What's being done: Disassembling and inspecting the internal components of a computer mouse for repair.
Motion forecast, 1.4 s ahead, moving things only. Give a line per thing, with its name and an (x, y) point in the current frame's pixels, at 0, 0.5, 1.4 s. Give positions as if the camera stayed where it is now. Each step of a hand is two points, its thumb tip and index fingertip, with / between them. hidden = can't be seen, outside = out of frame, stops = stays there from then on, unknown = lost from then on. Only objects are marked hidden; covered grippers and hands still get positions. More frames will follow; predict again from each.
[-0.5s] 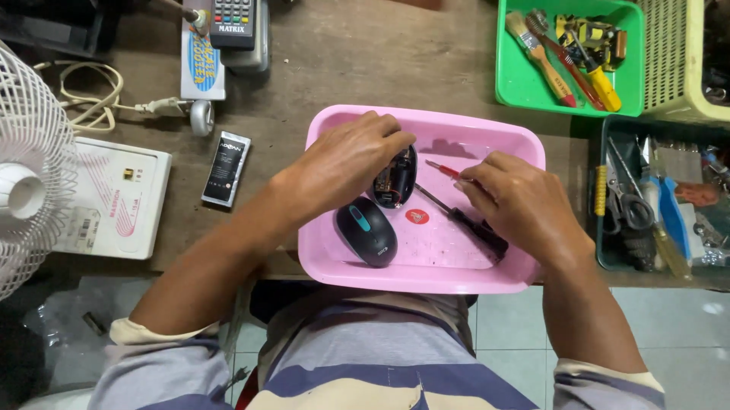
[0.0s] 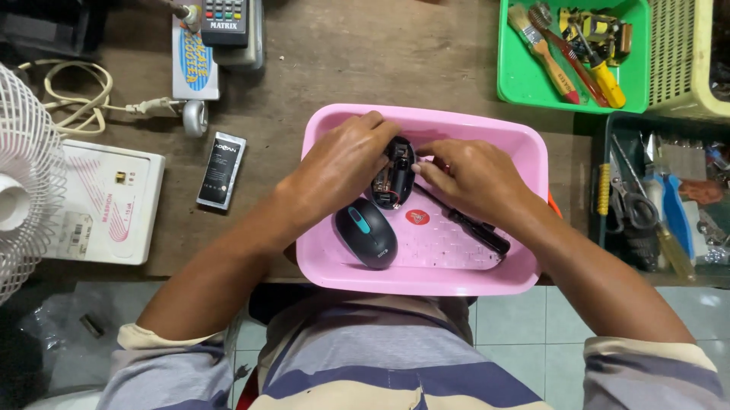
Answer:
left hand: (381, 162)/(392, 139) (383, 155)/(390, 126) (396, 151)/(403, 125)
right hand: (421, 167)/(419, 157) (416, 163)/(408, 135) (449, 143)/(411, 127)

